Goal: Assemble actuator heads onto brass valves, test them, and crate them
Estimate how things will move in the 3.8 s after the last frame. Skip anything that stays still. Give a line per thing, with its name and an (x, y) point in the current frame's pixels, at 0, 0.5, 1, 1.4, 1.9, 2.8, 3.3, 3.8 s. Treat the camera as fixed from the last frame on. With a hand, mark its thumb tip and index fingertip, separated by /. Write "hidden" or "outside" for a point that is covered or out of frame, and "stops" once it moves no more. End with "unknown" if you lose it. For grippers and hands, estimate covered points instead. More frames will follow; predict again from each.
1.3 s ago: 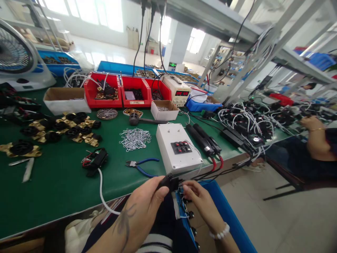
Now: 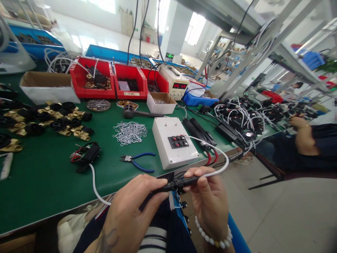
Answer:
black actuator head with white cable: (87, 156) (87, 156) (101, 154) (139, 171) (145, 181) (149, 183) (149, 187) (149, 182)
white test lead with black connector: (194, 181) (182, 182) (167, 186) stops
left hand: (165, 188)/(168, 185) (163, 184)/(161, 178) (108, 155)/(98, 145) (136, 183)/(129, 154) (142, 196)/(134, 163) (143, 196)/(134, 160) (139, 200)/(131, 163) (142, 198)/(134, 162)
right hand: (202, 176)/(199, 174) (184, 177)/(175, 184) (175, 113)/(176, 112) (162, 120)/(165, 124) (165, 122)/(168, 127) (167, 114)/(170, 127) (166, 116)/(170, 128) (173, 203)/(158, 145)

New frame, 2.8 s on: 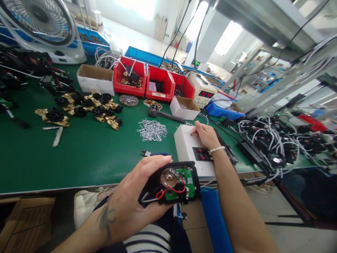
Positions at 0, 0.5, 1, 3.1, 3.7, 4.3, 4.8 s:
black actuator head with white cable: (175, 183) (176, 187) (176, 182) (120, 155) stops
brass valve with black collar: (56, 117) (56, 117) (56, 117) (56, 117) (60, 117) (116, 140) (161, 168)
left hand: (168, 194)/(171, 158) (165, 196)/(171, 160) (168, 195)/(171, 160) (92, 186)/(111, 211) (58, 113)/(51, 109) (116, 141)/(116, 128) (157, 171)/(157, 156)
right hand: (195, 120)/(192, 134) (193, 122)/(192, 134) (210, 209)/(193, 149) unknown

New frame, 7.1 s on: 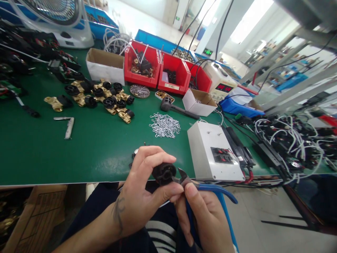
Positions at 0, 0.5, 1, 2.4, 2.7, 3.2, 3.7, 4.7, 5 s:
blue-handled cutting pliers: (194, 187) (191, 185) (190, 185) (213, 204) (205, 189) (202, 192) (203, 191) (204, 192) (207, 190)
left hand: (179, 184)/(174, 160) (176, 179)/(169, 159) (179, 182)/(172, 166) (182, 177)/(180, 155) (181, 176)/(182, 154) (193, 191)/(187, 170) (193, 187)/(184, 171) (198, 189)/(182, 168) (199, 190)/(183, 169)
right hand: (186, 180)/(179, 221) (183, 179)/(176, 224) (181, 177)/(170, 212) (212, 208)/(188, 195) (204, 179)/(184, 198) (199, 180)/(188, 212) (202, 182)/(192, 221) (201, 182)/(188, 213) (212, 178)/(190, 204)

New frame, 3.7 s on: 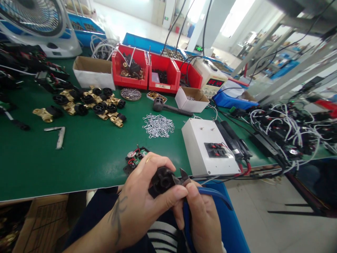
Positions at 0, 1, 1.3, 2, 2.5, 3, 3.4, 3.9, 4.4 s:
blue-handled cutting pliers: (192, 188) (193, 189) (196, 186) (199, 188) (197, 191) (196, 190) (196, 190) (195, 190) (192, 186)
brass valve with black collar: (162, 180) (162, 177) (163, 176) (167, 171) (165, 184) (164, 184) (163, 184) (165, 183) (164, 181)
left hand: (182, 184)/(173, 169) (186, 186)/(171, 166) (188, 187)/(173, 168) (181, 180)/(176, 159) (188, 190)/(182, 177) (185, 189)/(179, 179) (187, 190)/(180, 178) (188, 191)/(183, 175) (187, 187)/(178, 172)
right hand: (189, 179)/(182, 219) (188, 179)/(178, 211) (199, 174)/(180, 201) (197, 176)/(182, 202) (193, 182)/(188, 218) (191, 181)/(184, 217) (193, 181)/(189, 224) (192, 184)/(187, 224) (189, 177)/(185, 223)

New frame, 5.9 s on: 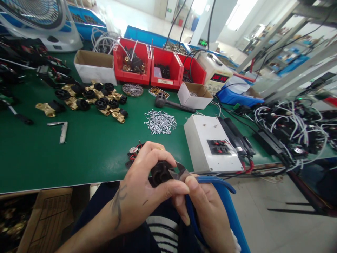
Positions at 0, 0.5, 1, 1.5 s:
brass valve with black collar: (161, 171) (164, 174) (165, 175) (166, 176)
left hand: (188, 180)/(175, 167) (193, 183)/(179, 167) (190, 181)/(178, 167) (195, 188)/(179, 168)
right hand: (186, 169)/(181, 211) (187, 172)/(179, 214) (193, 172)/(183, 216) (193, 173)/(185, 219)

